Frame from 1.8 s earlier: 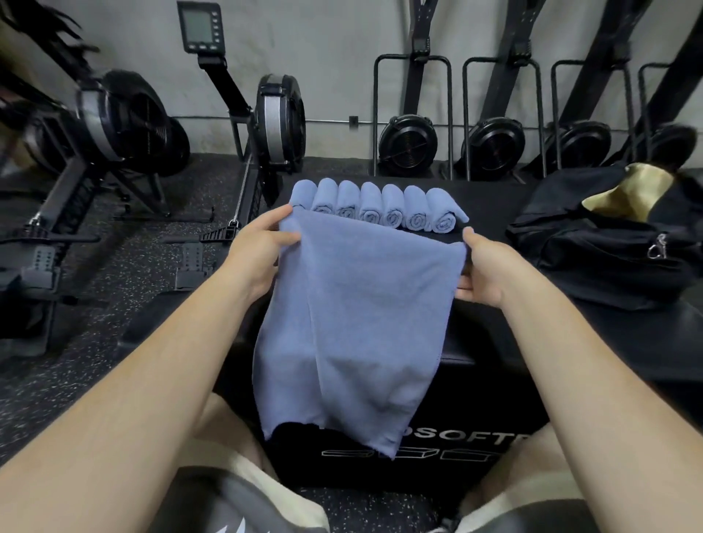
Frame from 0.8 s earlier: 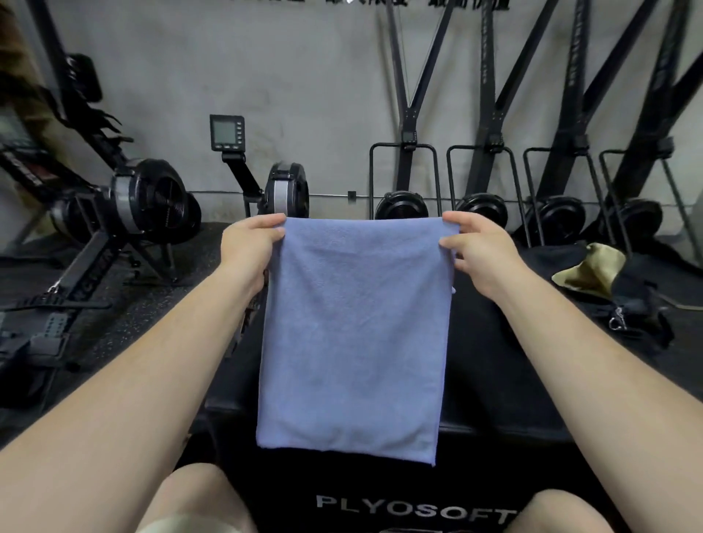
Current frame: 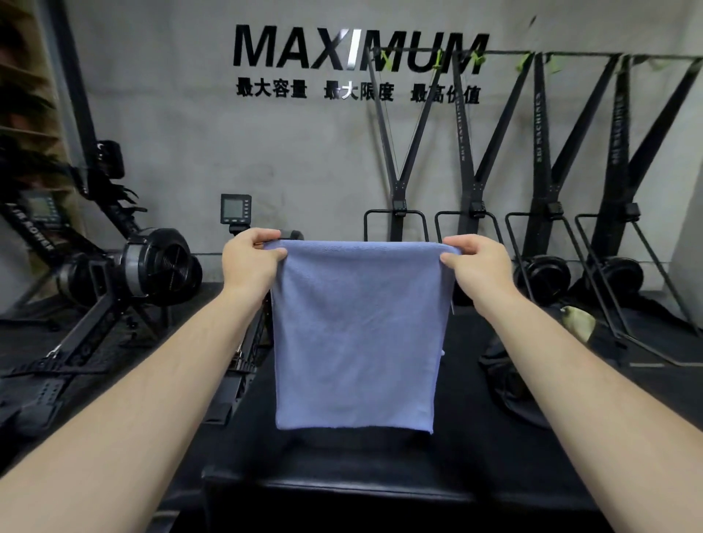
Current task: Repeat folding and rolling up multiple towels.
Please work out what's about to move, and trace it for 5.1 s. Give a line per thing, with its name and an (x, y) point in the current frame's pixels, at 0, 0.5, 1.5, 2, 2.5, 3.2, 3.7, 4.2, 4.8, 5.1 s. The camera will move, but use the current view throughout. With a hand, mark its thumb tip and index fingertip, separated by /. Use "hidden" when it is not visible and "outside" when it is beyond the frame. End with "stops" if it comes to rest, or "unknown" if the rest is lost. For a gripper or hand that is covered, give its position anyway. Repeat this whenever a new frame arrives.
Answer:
blue towel: (358, 335) (357, 351) (355, 404) (354, 419) (356, 421) (363, 440) (359, 452) (359, 449) stops
left hand: (281, 251)/(279, 232) (292, 269)/(284, 276) (294, 404)/(293, 414) (300, 411)/(295, 437) (324, 439)/(322, 442) (342, 430)/(346, 420) (319, 388)/(325, 384) (317, 377)/(316, 393) (318, 377)/(316, 375) (315, 377)/(309, 366)
right hand: (448, 254)/(445, 239) (432, 271)/(430, 274) (423, 412)/(421, 416) (413, 414)/(419, 436) (397, 435)/(397, 441) (386, 427)/(379, 432) (327, 395)/(321, 389) (335, 389)/(332, 387) (327, 386)/(329, 389) (328, 381)/(327, 382)

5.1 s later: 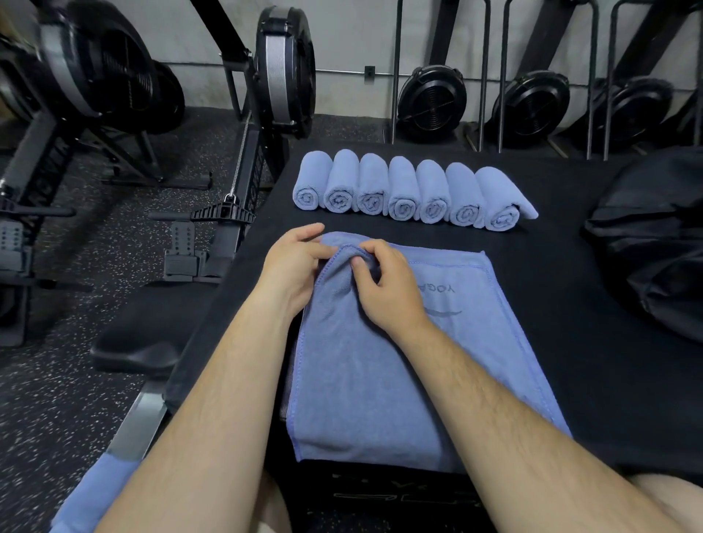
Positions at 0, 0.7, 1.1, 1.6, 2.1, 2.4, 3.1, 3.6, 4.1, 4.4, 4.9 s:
blue towel: (401, 354) (400, 354) (398, 352) (407, 350) (426, 356) (436, 369) (443, 367) (437, 367) (439, 367) (424, 360) (425, 354)
left hand: (336, 251)/(324, 232) (344, 242)/(341, 233) (349, 245)/(348, 236) (322, 243)/(335, 240) (364, 261)/(379, 261) (437, 277)/(454, 259) (445, 276)/(460, 270) (442, 271)/(455, 267) (443, 279)/(459, 269) (372, 260)/(378, 238) (302, 219)/(306, 220)
right hand: (357, 258)/(354, 259) (357, 252)/(355, 258) (360, 247)/(358, 251) (402, 263)/(413, 271) (465, 273)/(467, 265) (453, 274)/(465, 247) (463, 264)/(475, 242) (463, 279)/(455, 271) (448, 281)/(456, 283) (488, 265)/(479, 257) (565, 239)/(552, 247)

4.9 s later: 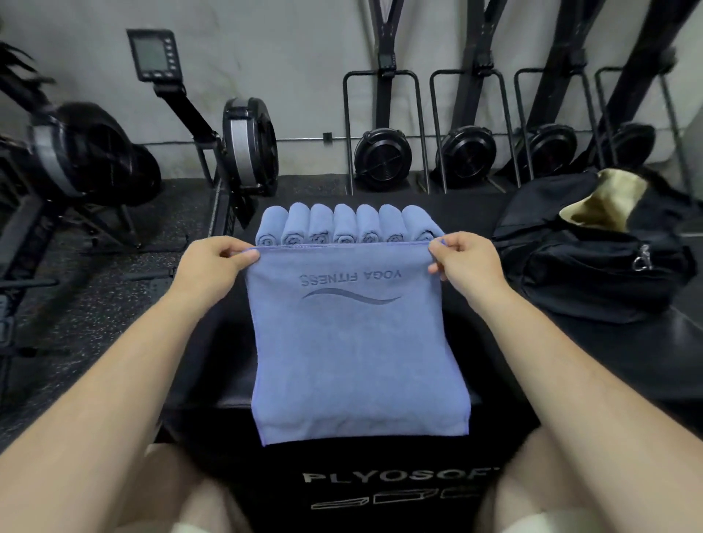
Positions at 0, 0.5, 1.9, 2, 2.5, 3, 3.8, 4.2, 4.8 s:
blue towel: (354, 341) (339, 293) (325, 172) (328, 221) (330, 323) (331, 327) (340, 325) (347, 327) (339, 325)
left hand: (254, 252)/(257, 252) (212, 171)/(213, 175) (221, 130)/(224, 126) (222, 199)/(231, 187) (233, 377)/(243, 364) (273, 360)/(283, 341) (291, 291)/(294, 284) (292, 276)/(294, 263) (266, 296)/(262, 279)
right hand: (438, 246)/(432, 253) (455, 165)/(447, 169) (434, 132)/(423, 140) (432, 196)/(423, 213) (429, 359)/(418, 344) (398, 359)/(390, 341) (296, 296)/(298, 283) (296, 303)/(299, 282) (260, 336)/(271, 309)

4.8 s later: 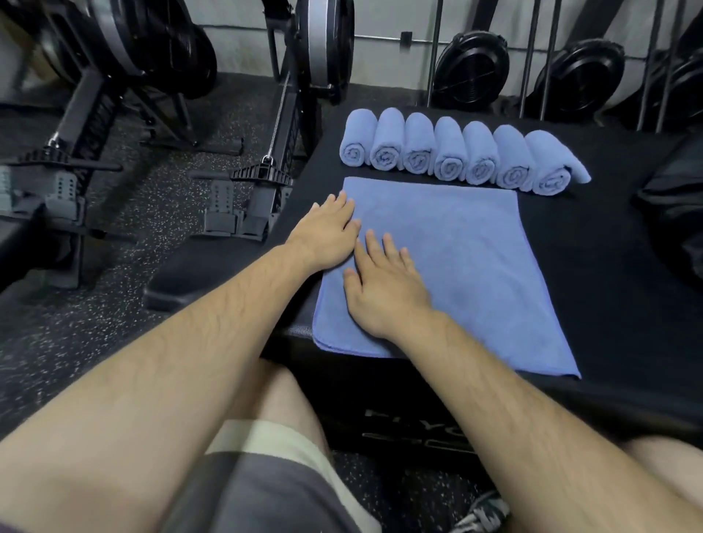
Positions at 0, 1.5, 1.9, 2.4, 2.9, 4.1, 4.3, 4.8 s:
blue towel: (439, 269) (443, 272) (432, 268) (393, 254) (426, 267) (438, 266) (434, 270) (428, 267)
left hand: (354, 219)/(348, 197) (354, 216)/(362, 202) (342, 202)/(354, 184) (316, 165)/(320, 175) (416, 186)/(419, 173) (453, 194)/(461, 192) (454, 220)/(435, 217) (461, 219)/(452, 201)
right hand: (350, 266)/(361, 235) (351, 334)/(342, 302) (335, 307)/(330, 306) (324, 290)/(312, 279) (472, 308)/(460, 300) (504, 327)/(495, 327) (508, 328)/(493, 325) (460, 308)/(464, 274)

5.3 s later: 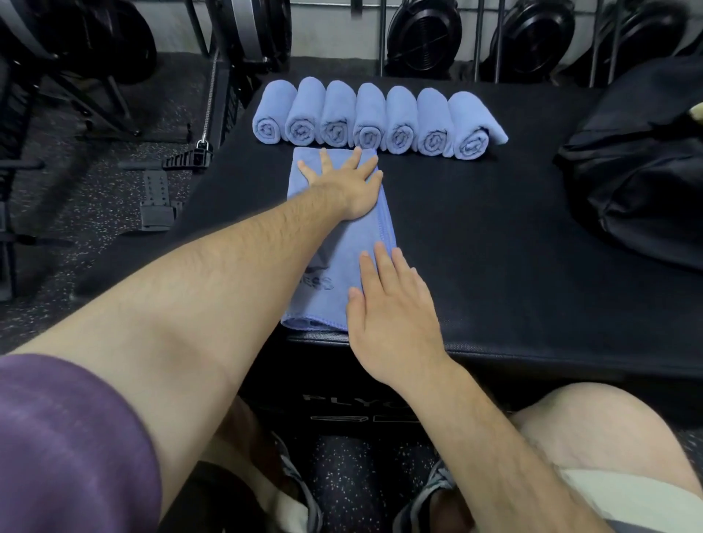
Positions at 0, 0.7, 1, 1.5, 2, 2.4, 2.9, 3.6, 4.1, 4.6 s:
blue towel: (343, 236) (336, 238) (336, 249) (335, 250) (334, 245) (334, 246) (333, 246) (337, 252) stops
left hand: (378, 173)/(373, 157) (351, 266)/(353, 235) (352, 343)/(339, 284) (345, 345)/(346, 287) (343, 337)/(353, 289) (346, 338)/(353, 289) (345, 336)/(353, 289) (318, 344)/(324, 316) (293, 343)/(306, 327) (291, 314)/(311, 307)
right hand: (358, 287)/(368, 247) (361, 290)/(365, 250) (357, 324)/(366, 272) (381, 288)/(383, 309) (377, 257)/(399, 266) (384, 254)/(391, 263) (373, 251)/(394, 242) (363, 352)/(355, 301) (378, 334)/(365, 312) (390, 313)/(365, 306)

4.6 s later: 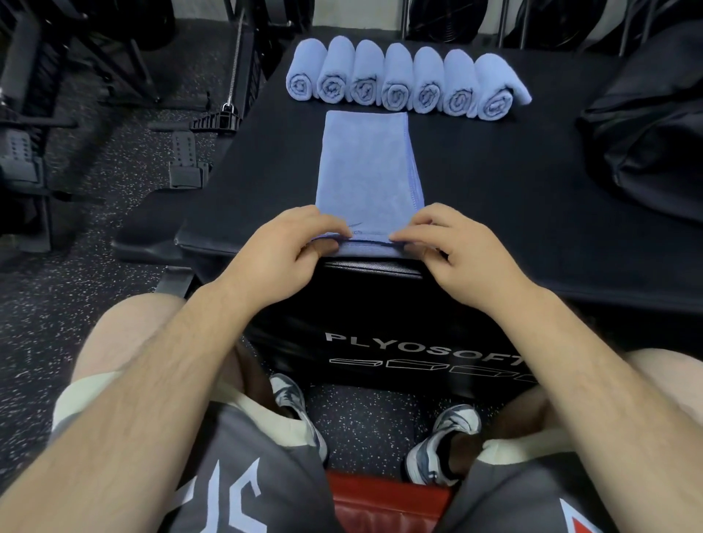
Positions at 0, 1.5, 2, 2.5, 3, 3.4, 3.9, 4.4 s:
blue towel: (368, 187) (368, 186) (375, 200) (375, 195) (376, 204) (378, 198) (382, 208) (388, 193)
left hand: (328, 242)/(346, 236) (341, 249)/(345, 222) (327, 220)/(330, 235) (336, 246)/(335, 217) (338, 222)/(336, 216) (342, 238)/(346, 201) (344, 214)/(362, 198) (373, 213)/(375, 182)
right hand: (416, 245)/(394, 238) (421, 230)/(407, 226) (422, 238)/(411, 233) (408, 250)/(404, 222) (418, 221)/(412, 221) (410, 233)/(410, 207) (414, 218)/(419, 229) (402, 219)/(407, 187)

